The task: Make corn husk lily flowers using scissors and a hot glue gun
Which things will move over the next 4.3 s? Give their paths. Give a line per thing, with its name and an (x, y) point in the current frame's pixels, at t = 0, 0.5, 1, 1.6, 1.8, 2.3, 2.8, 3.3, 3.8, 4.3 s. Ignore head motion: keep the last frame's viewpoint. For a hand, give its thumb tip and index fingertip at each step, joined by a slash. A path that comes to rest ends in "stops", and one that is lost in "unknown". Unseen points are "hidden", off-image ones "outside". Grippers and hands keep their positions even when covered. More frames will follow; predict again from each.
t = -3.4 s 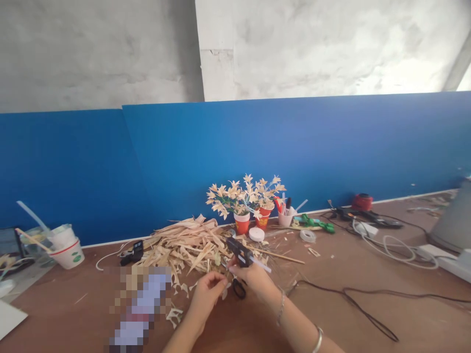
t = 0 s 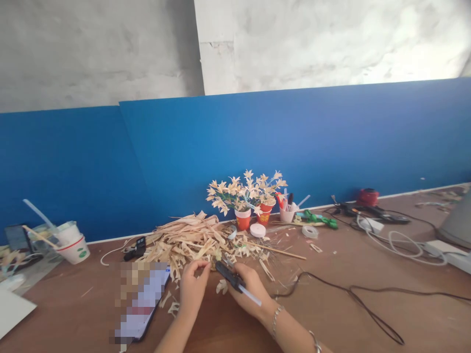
black hot glue gun: (230, 277) (229, 277) (230, 278) (230, 277) (230, 277) (230, 277) (233, 283) (286, 258) stops
right hand: (233, 283)/(233, 284) (232, 284)/(232, 285) (233, 285)/(230, 284) (234, 285)/(231, 285) (234, 285)/(231, 285) (233, 283)/(231, 285) (243, 287)/(240, 282) (302, 270)/(292, 256) (229, 281)/(225, 285) (227, 287)/(223, 288)

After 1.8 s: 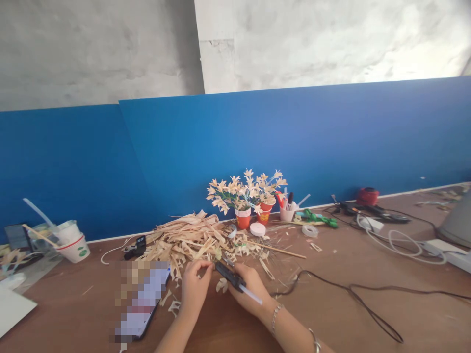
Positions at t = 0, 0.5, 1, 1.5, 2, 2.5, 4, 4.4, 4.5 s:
black hot glue gun: (230, 276) (230, 275) (233, 282) (286, 257) stops
small corn husk flower in progress: (213, 263) (214, 263) (214, 265) (214, 264) (216, 264) (216, 263) (222, 267) stops
corn husk petal: hidden hidden hidden (220, 287) (220, 287) (219, 289) (224, 266) stops
left hand: (210, 265)/(212, 267) (210, 264)/(211, 266) (210, 266)/(211, 270) (212, 264)/(212, 268) (212, 265)/(213, 268) (212, 266)/(214, 269) (218, 269)/(220, 273) stops
right hand: (234, 283)/(231, 284) (233, 282)/(231, 284) (243, 285)/(240, 281) (302, 269)/(292, 255) (229, 280)/(225, 284) (227, 286)/(223, 287) (228, 266)/(228, 270) stops

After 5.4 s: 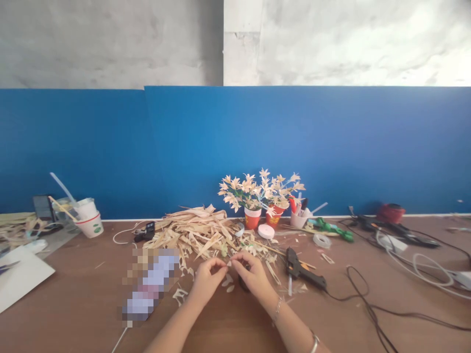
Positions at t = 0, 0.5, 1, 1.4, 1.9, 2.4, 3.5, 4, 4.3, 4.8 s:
black hot glue gun: (297, 267) (297, 267) (297, 267) (297, 267) (297, 267) (297, 267) (297, 267) (297, 267) (293, 263) (298, 255)
right hand: (234, 261)/(232, 263) (233, 261)/(233, 266) (231, 261)/(231, 263) (233, 259)/(233, 263) (231, 262)/(234, 257) (231, 259)/(237, 269) (233, 258)/(239, 270) (243, 252)/(242, 258) (303, 269)/(295, 261) (305, 266)/(301, 257)

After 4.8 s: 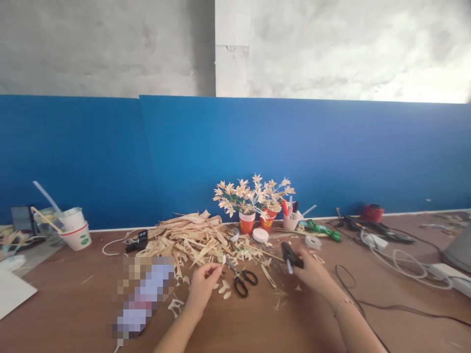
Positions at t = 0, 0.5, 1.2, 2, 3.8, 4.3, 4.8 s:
black hot glue gun: (291, 257) (238, 274) (235, 280) (235, 281) hidden (286, 269) (286, 269)
small corn husk flower in progress: (224, 261) (220, 261) (217, 264) (217, 265) (211, 257) (211, 256) (215, 260)
corn husk petal: (222, 289) (222, 289) (222, 289) (222, 289) (222, 289) (215, 279) (221, 253)
left hand: (222, 267)/(224, 270) (219, 266)/(220, 267) (216, 266)/(219, 270) (216, 267)/(218, 270) (211, 262)/(212, 263) (212, 263)/(213, 263) (214, 265)/(216, 266)
right hand: (298, 267)/(294, 259) (242, 280)/(242, 277) (240, 288)/(239, 285) (240, 289)/(240, 285) (272, 265)/(270, 266) (217, 284)/(214, 284) (221, 261)/(223, 263)

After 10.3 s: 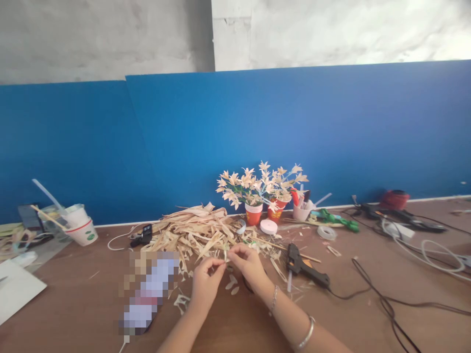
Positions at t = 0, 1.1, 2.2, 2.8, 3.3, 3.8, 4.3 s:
black hot glue gun: (298, 263) (298, 263) (298, 263) (294, 263) (300, 253) (274, 263) (240, 276)
right hand: (229, 254)/(230, 258) (229, 250)/(229, 252) (229, 252)/(231, 252) (294, 251)/(289, 249) (305, 262)/(302, 255) unknown

